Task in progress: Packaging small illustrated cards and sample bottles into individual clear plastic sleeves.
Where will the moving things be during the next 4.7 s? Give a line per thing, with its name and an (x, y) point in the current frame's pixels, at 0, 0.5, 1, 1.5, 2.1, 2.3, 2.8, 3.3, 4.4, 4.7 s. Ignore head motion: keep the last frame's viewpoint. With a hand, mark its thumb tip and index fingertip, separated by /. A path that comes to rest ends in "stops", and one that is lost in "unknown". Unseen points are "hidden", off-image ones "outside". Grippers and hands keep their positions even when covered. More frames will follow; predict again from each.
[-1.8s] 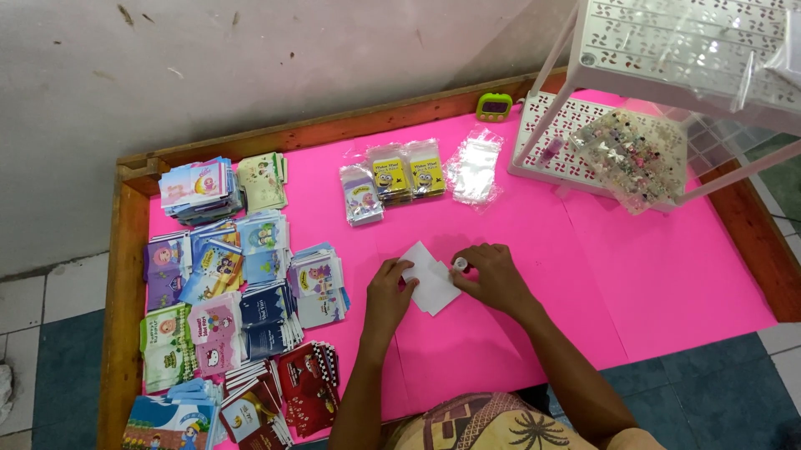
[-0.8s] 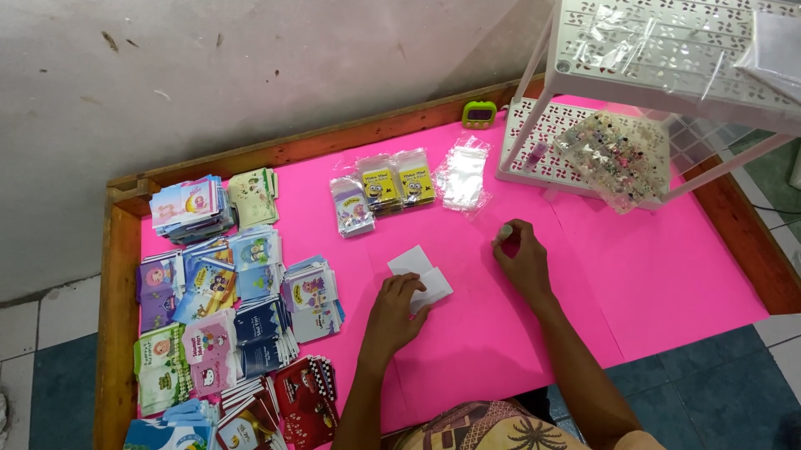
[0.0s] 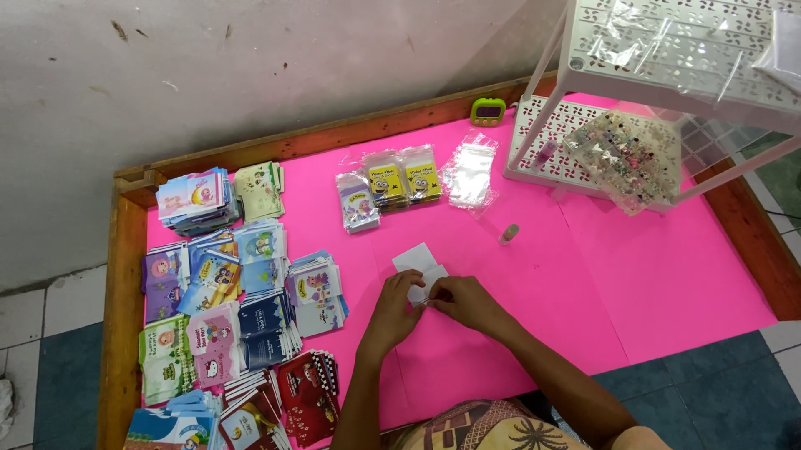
small folded card with lilac cartoon cover: (421, 273) (420, 273) (421, 275) (419, 272) (421, 280) (428, 303) (434, 313) stops
left hand: (423, 305)/(425, 286) (421, 309)/(423, 285) (417, 310)/(424, 284) (418, 312)/(424, 284) (433, 314)/(428, 291) (448, 318)/(427, 300) (436, 307)/(426, 286) (439, 308)/(438, 296) (427, 314)/(433, 292) (429, 315)/(432, 295)
right hand: (435, 304)/(434, 298) (435, 305)/(440, 298) (456, 293)/(461, 288) (427, 308)/(434, 301) (458, 276)/(461, 265) (451, 286)/(448, 265) (450, 301)/(445, 283) (452, 301)/(445, 290) (442, 294)/(447, 289) (449, 294)/(455, 290)

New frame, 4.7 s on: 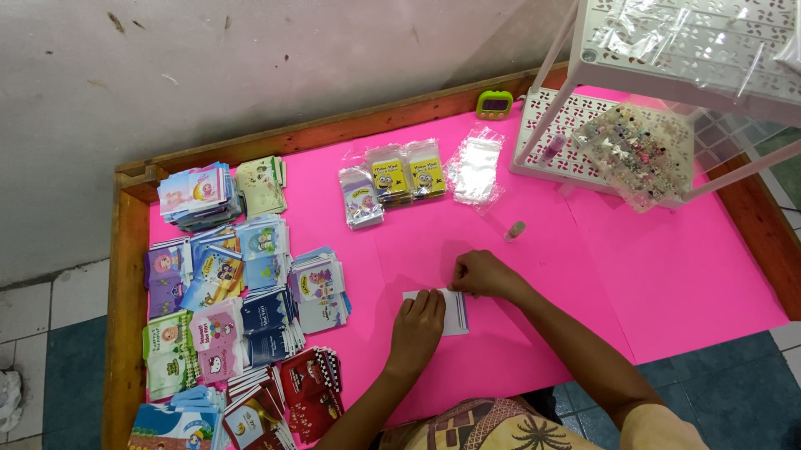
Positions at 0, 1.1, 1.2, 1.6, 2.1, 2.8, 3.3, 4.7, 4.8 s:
small folded card with lilac cartoon cover: (438, 312) (440, 310) (441, 311) (441, 310) (440, 310) (452, 254) (434, 265) (440, 294) (440, 311)
left hand: (434, 311)/(437, 291) (435, 312)/(442, 290) (436, 312)/(442, 289) (436, 312)/(444, 292) (446, 303)/(443, 294) (437, 291)/(395, 265) (431, 290)/(427, 285) (437, 288)/(424, 276) (437, 285)/(428, 275)
right hand: (455, 290)/(461, 286) (457, 286)/(462, 286) (451, 290)/(456, 288) (474, 286)/(478, 284) (463, 298)/(468, 291) (446, 290)/(445, 284) (452, 283)/(456, 267) (449, 287)/(448, 283) (443, 299)/(441, 294)

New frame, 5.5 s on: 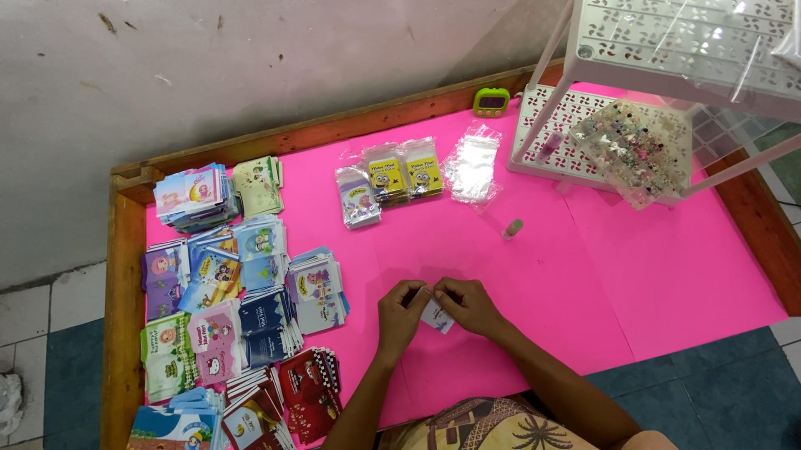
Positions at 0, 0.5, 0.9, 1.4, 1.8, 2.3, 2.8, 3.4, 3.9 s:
small folded card with lilac cartoon cover: (436, 312) (436, 320) (427, 314) (415, 308) (396, 296) (413, 274) (416, 273) (419, 289) (428, 306)
left hand: (427, 288)/(427, 290) (429, 290)/(431, 294) (417, 286)/(419, 292) (403, 281)/(405, 289) (381, 273)/(386, 279) (392, 274)/(373, 259) (409, 280)/(407, 284) (406, 282)/(406, 280) (415, 290)/(416, 288)
right hand: (439, 292)/(436, 301) (438, 295)/(441, 306) (439, 298)/(444, 309) (441, 304)/(441, 315) (447, 299)/(450, 311) (435, 281)/(440, 282) (422, 299)/(423, 299) (439, 282)/(441, 279) (431, 298)/(431, 295)

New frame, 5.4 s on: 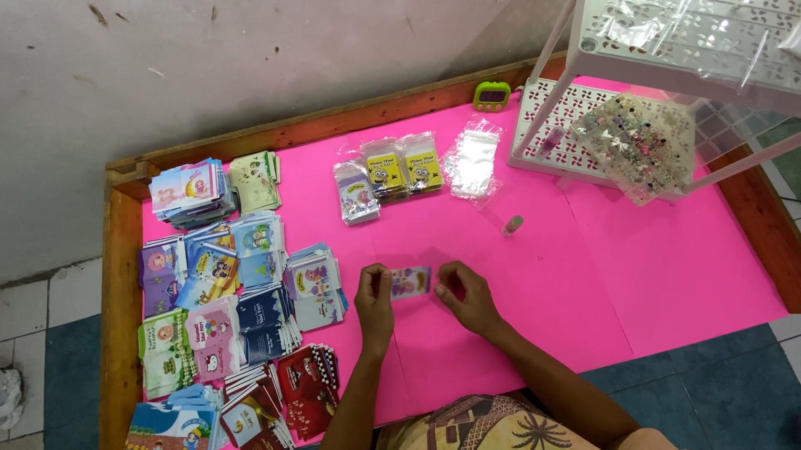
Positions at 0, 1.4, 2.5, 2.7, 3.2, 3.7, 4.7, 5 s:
small folded card with lilac cartoon cover: (407, 283) (429, 289) (431, 298) (432, 298) (426, 295) (431, 301) (440, 279) (433, 281)
clear plastic sleeve: hidden hidden (416, 231) (377, 268) (373, 271) (375, 272) (383, 275) (394, 277)
left hand: (388, 275)/(393, 274) (429, 282)/(425, 272) (408, 278)/(401, 262) (398, 271)/(398, 258) (379, 273)/(378, 259) (380, 273)/(380, 260) (389, 272)/(392, 262) (400, 276)/(403, 266)
right hand: (437, 288)/(438, 279) (459, 239)/(457, 235) (426, 277)/(427, 247) (419, 304)/(411, 284) (414, 309)/(407, 280) (422, 297)/(431, 277) (436, 266)/(450, 270) (431, 270)/(445, 275)

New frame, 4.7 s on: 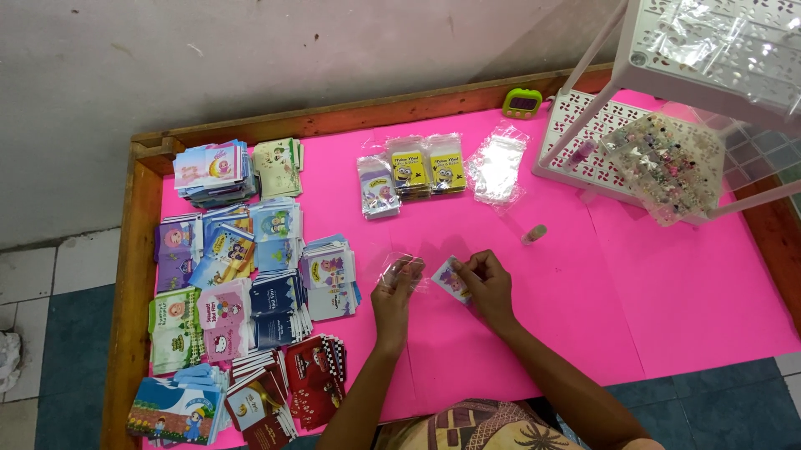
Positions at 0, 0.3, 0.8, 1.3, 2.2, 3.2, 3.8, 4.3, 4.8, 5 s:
small folded card with lilac cartoon cover: (456, 280) (450, 281) (441, 290) (435, 285) (422, 269) (426, 262) (425, 267) (422, 265) (429, 261) (430, 262)
clear plastic sleeve: (400, 271) (411, 274) (416, 273) (403, 272) (421, 268) (424, 261) (424, 266) (422, 265) (429, 261) (431, 262)
left hand: (406, 269)/(409, 259) (418, 274)/(420, 264) (423, 276)/(424, 262) (419, 274)/(404, 255) (416, 272)/(405, 253) (418, 273)/(412, 265) (416, 272)/(412, 266) (412, 271)/(410, 264) (421, 275)/(419, 276) (421, 276)/(419, 279)
right hand: (454, 267)/(467, 271) (448, 270)/(462, 276) (441, 276)/(456, 281) (437, 281)/(444, 277) (438, 283)/(442, 281) (440, 275)/(446, 269) (440, 278)/(443, 270) (441, 277)/(442, 270) (446, 273)/(460, 249) (447, 279)/(451, 255)

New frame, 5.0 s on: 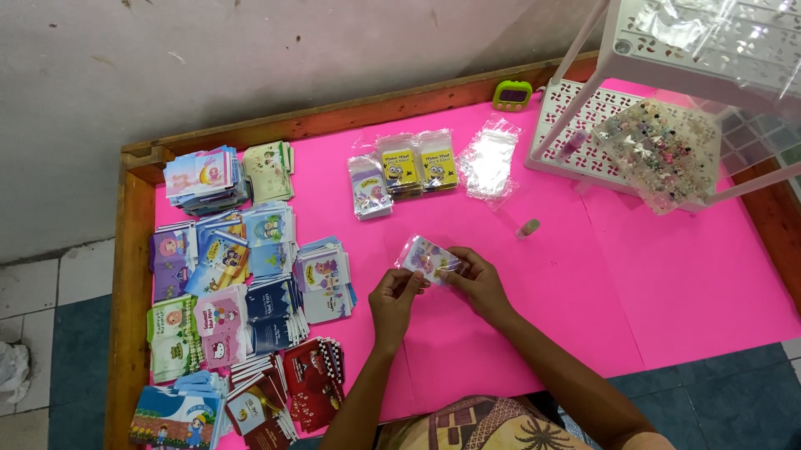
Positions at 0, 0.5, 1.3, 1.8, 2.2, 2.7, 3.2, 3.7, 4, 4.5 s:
small folded card with lilac cartoon cover: (429, 260) (425, 259) (424, 267) (428, 264) (426, 268) (421, 276) (428, 268) (435, 305) (424, 302) (429, 281)
clear plastic sleeve: (429, 260) (428, 261) (428, 269) (430, 266) (430, 270) (426, 276) (430, 258) (432, 300) (419, 297) (418, 276)
left hand: (420, 275)/(418, 277) (413, 270)/(415, 273) (413, 270)/(411, 273) (411, 271)/(411, 273) (410, 273)/(408, 267) (414, 275)/(412, 267) (428, 278)/(408, 270) (433, 283)/(432, 283) (414, 275)/(413, 277) (412, 275)/(404, 263)
right hand: (446, 277)/(450, 252) (441, 275)/(444, 260) (445, 276)/(448, 264) (442, 273)/(446, 264) (443, 275)/(449, 267) (442, 283)/(443, 271) (442, 271)/(441, 264) (440, 290)/(437, 296) (445, 295)/(445, 302) (445, 286)/(441, 285)

